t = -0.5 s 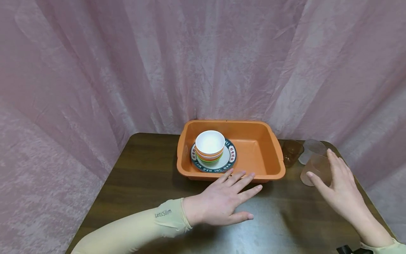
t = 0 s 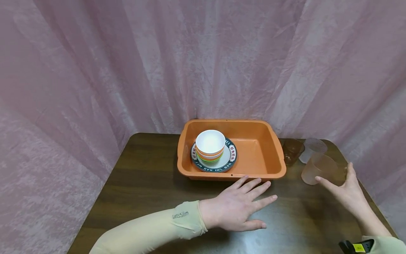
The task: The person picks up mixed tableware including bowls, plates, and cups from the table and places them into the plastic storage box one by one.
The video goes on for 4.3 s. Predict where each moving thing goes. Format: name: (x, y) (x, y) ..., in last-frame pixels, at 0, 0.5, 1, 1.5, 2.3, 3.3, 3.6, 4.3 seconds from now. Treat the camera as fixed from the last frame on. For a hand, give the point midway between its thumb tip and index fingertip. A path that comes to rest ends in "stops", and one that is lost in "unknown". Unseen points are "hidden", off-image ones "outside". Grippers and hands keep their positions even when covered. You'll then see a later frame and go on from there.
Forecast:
translucent peach plastic cup: (318, 169) (318, 169) (318, 170) (318, 170) (318, 170) (322, 167) (318, 160) (270, 153)
right hand: (333, 168) (325, 173) (313, 172) (307, 175) (307, 175) (312, 171) (308, 163) (261, 158)

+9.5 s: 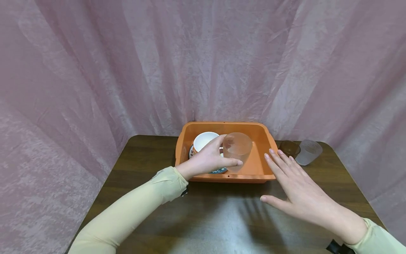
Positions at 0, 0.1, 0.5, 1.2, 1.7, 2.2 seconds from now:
translucent peach plastic cup: (237, 150) (240, 150) (251, 147) (254, 145) (253, 140) (253, 138)
left hand: (236, 150) (240, 148) (251, 146) (253, 144) (249, 138) (252, 136)

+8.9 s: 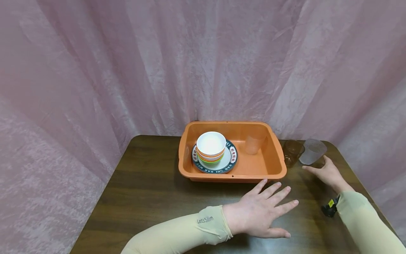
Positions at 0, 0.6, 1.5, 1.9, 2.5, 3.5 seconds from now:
frosted clear plastic cup: (313, 152) (312, 152) (316, 154) (317, 155) (318, 156) (326, 154)

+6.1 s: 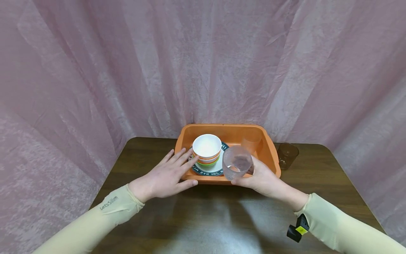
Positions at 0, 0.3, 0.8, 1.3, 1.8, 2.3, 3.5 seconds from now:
frosted clear plastic cup: (237, 163) (235, 163) (232, 164) (229, 165) (228, 166) (231, 166) (255, 154)
right hand: (230, 169) (228, 170) (223, 170) (221, 171) (221, 172) (225, 171) (267, 178)

